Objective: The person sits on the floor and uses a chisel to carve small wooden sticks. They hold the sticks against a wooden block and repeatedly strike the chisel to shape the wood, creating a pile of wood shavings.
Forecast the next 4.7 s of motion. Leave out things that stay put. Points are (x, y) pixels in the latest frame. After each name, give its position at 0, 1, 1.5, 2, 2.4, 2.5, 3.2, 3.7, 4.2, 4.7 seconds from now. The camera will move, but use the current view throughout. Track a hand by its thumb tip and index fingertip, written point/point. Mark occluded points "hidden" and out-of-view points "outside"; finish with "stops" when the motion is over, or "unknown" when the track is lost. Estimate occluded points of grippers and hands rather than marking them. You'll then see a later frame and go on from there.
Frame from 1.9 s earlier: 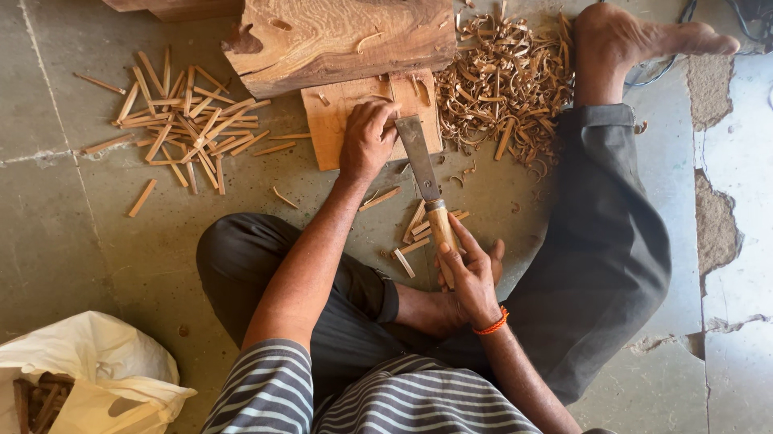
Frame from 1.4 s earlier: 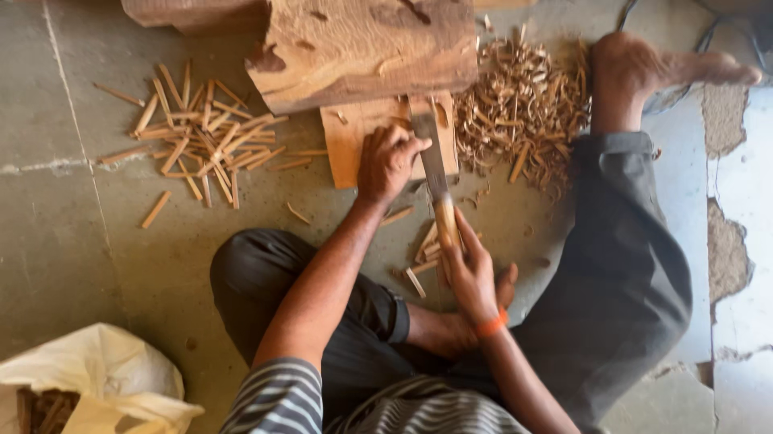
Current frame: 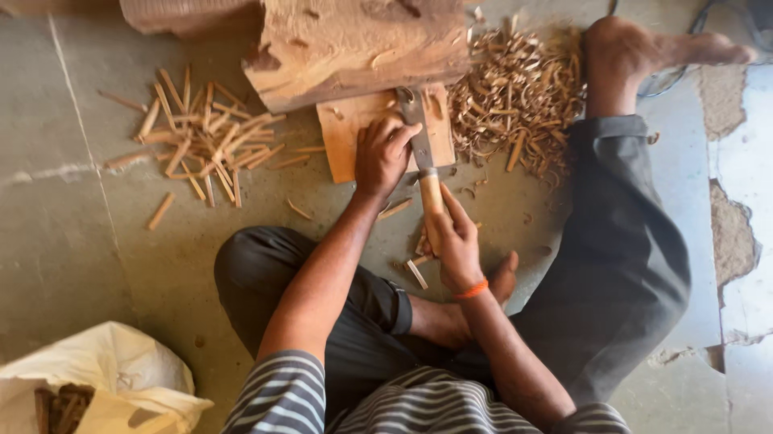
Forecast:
wide chisel with wooden handle: (428, 172) (444, 226) (441, 224) (439, 215) (437, 217) (438, 223) (423, 214) (432, 213) (526, 212) (514, 205)
thin pale wooden stick: hidden (297, 156) (284, 158) (276, 159) (276, 159) (276, 159) (276, 159) (276, 159) (276, 159) hidden
curved wood sliver: (298, 210) (298, 210) (298, 210) (298, 210) (298, 210) (298, 210) hidden hidden (396, 209) (289, 147)
pile of carved wooden sticks: (205, 136) (205, 136) (205, 136) (205, 136) (205, 136) (205, 136) (205, 136) (205, 136) (205, 136) (217, 121)
left hand: (410, 137)/(415, 127) (275, 191)/(262, 169) (316, 152)/(301, 134) (498, 97)/(502, 92) (413, 39)/(425, 51) (446, 58)/(458, 48) (293, 195)/(285, 189) (335, 200)/(326, 182) (389, 193)/(385, 197) (307, 163)/(289, 143)
right hand: (435, 213)/(437, 187) (454, 261)/(454, 235) (446, 260)/(448, 233) (446, 258)/(448, 232) (443, 260)/(447, 231) (441, 261)/(446, 232) (426, 254)/(432, 225) (433, 250)/(433, 226) (509, 256)/(521, 228) (504, 247)/(509, 224)

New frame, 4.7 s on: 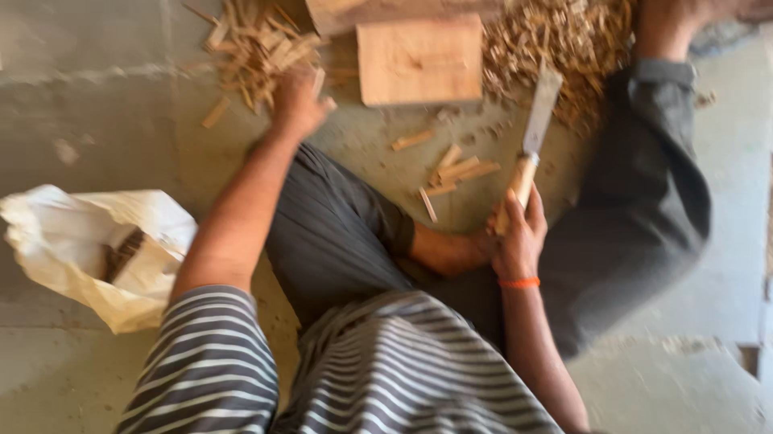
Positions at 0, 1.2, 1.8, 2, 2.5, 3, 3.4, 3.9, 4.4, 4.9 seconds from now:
wide chisel with wooden handle: (529, 154) (496, 147) (508, 126) (494, 126) (525, 144) (396, 104) (428, 75) (541, 138) (568, 115) (534, 96)
thin pale wooden stick: hidden hidden hidden hidden hidden hidden hidden hidden (488, 118) (465, 41)
pile of carved wooden sticks: (260, 54) (227, 48) (231, 51) (246, 54) (284, 61) (247, 49) (285, 53) stops
left hand: (335, 105)/(321, 83) (331, 77)/(339, 58) (226, 73)/(182, 61) unknown
right hand: (512, 195)/(523, 176) (485, 189)/(501, 165) (497, 169)/(513, 143) (487, 170)/(502, 145) (480, 160)/(496, 140) (414, 145)/(417, 119) (452, 135)/(452, 102) (565, 175)/(554, 163) (588, 153)/(571, 156) (550, 128)/(535, 139)

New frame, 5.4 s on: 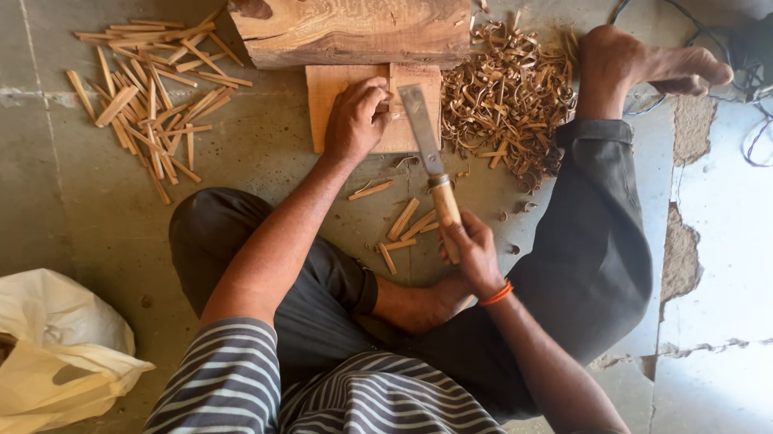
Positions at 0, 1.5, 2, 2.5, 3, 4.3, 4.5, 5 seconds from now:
wide chisel with wooden handle: (437, 178) (420, 181) (424, 192) (420, 185) (443, 200) (417, 166) (424, 197) (456, 171)
thin pale wooden stick: (391, 87) (401, 84) (408, 108) (405, 102) (402, 95) (398, 97) (397, 97) (404, 87)
left hand: (392, 111)/(387, 94) (398, 123)/(405, 123) (407, 116)/(408, 114) (402, 125)/(409, 120) (407, 127)/(403, 107) (400, 126)/(410, 115) (394, 117)/(409, 114) (403, 122)/(410, 86)
right hand: (448, 218)/(442, 211) (419, 228)/(435, 201) (422, 218)/(437, 190) (418, 205)/(435, 176) (437, 249)/(451, 218) (418, 204)/(431, 175) (424, 224)/(434, 196) (448, 213)/(458, 185)

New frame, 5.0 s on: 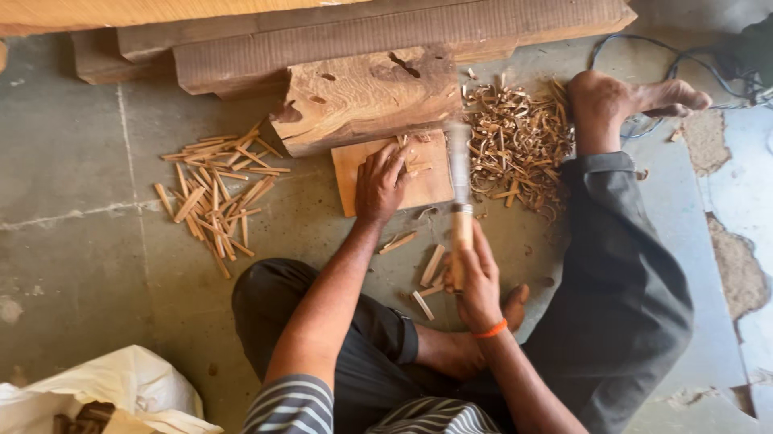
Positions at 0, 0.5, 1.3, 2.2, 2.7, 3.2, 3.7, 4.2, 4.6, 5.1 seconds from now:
wide chisel with wooden handle: (461, 207) (453, 233) (426, 200) (459, 234) (440, 233) (434, 231) (422, 216) (446, 213) (430, 217) (419, 211)
thin pale wooden stick: (402, 146) (398, 149) (395, 138) (396, 147) (392, 144) (391, 146) (392, 141) (391, 140) (392, 139) (384, 137)
left hand: (407, 174)/(407, 144) (409, 172)/(399, 155) (404, 168)/(406, 163) (411, 172)/(402, 151) (400, 167)/(403, 162) (399, 171)/(403, 168) (396, 167)/(403, 164) stops
right hand: (461, 246)/(467, 219) (461, 278)/(468, 247) (431, 239)/(439, 211) (467, 278)/(474, 247) (452, 275)/(457, 247) (441, 266)/(446, 238) (426, 245)/(434, 218) (456, 253)/(459, 227) (439, 253)/(445, 227) (421, 235)/(429, 212)

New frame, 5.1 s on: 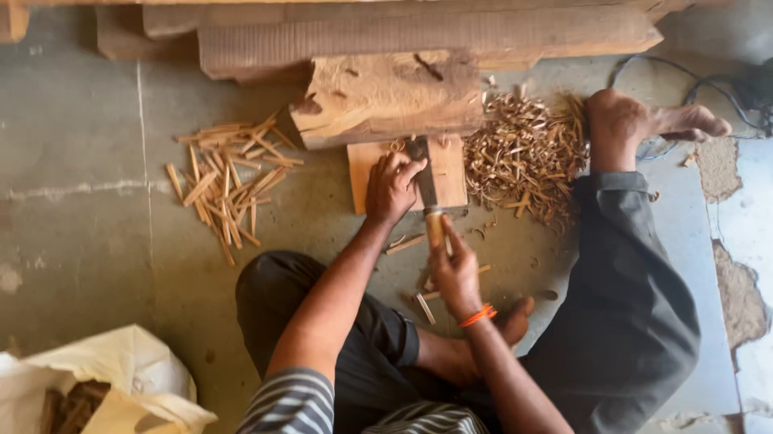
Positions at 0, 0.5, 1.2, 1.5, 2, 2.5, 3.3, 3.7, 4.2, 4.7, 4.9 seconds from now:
wide chisel with wooden handle: (432, 210) (480, 248) (466, 248) (454, 206) (473, 228) (442, 228) (435, 209) (437, 215) (439, 211) (467, 214) (471, 225)
thin pale wooden stick: (403, 132) (395, 129) (414, 149) (415, 142) (411, 142) (412, 141) (414, 135) (417, 137) (420, 133) (411, 140) (411, 142)
left hand: (410, 171)/(422, 159) (423, 139)/(419, 134) (415, 131)/(406, 129) (417, 169)/(411, 149) (416, 169)/(411, 144) (413, 165)/(417, 157) (417, 173)/(422, 160) (416, 173)/(422, 164) (417, 175)/(422, 163) (417, 169)/(413, 160) (416, 164)/(409, 156)
right hand: (433, 234)/(441, 211) (485, 284)/(489, 259) (472, 289)/(474, 262) (461, 252)/(471, 226) (476, 272)/(487, 244) (444, 262)/(454, 237) (441, 253)/(450, 230) (438, 252)/(446, 228) (437, 246)/(447, 222) (478, 257)/(465, 239) (475, 264)/(476, 238)

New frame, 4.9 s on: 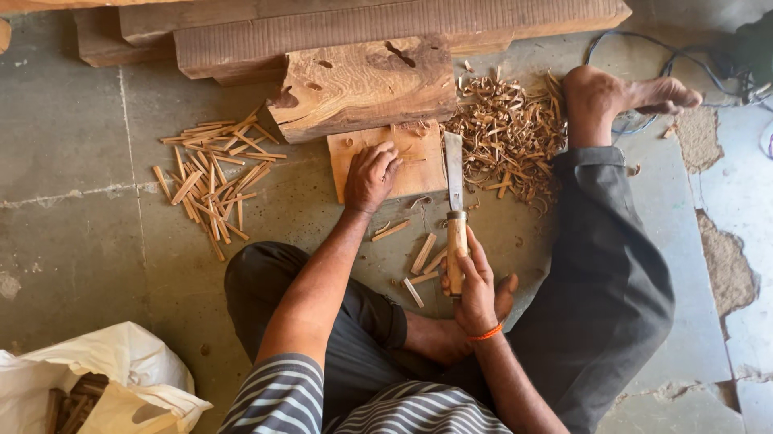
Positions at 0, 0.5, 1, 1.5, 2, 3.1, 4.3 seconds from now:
wide chisel with wooden handle: (457, 213) (446, 215) (448, 215) (448, 215) (447, 216) (440, 223) (428, 201)
thin pale wooden stick: (393, 137) (401, 140) (397, 140) (408, 150) (419, 143) (399, 145) (395, 142)
left hand: (400, 159)/(392, 152) (398, 159)/(393, 151) (394, 155)/(386, 152) (389, 145)/(387, 142) (426, 165)/(423, 152) (403, 160)/(402, 134) (404, 164)/(411, 157)
right hand: (462, 251)/(463, 226) (449, 253)/(455, 229) (451, 252)/(457, 228) (451, 254)/(457, 229) (448, 252)/(456, 228) (451, 259)/(456, 236) (436, 240)/(445, 217)

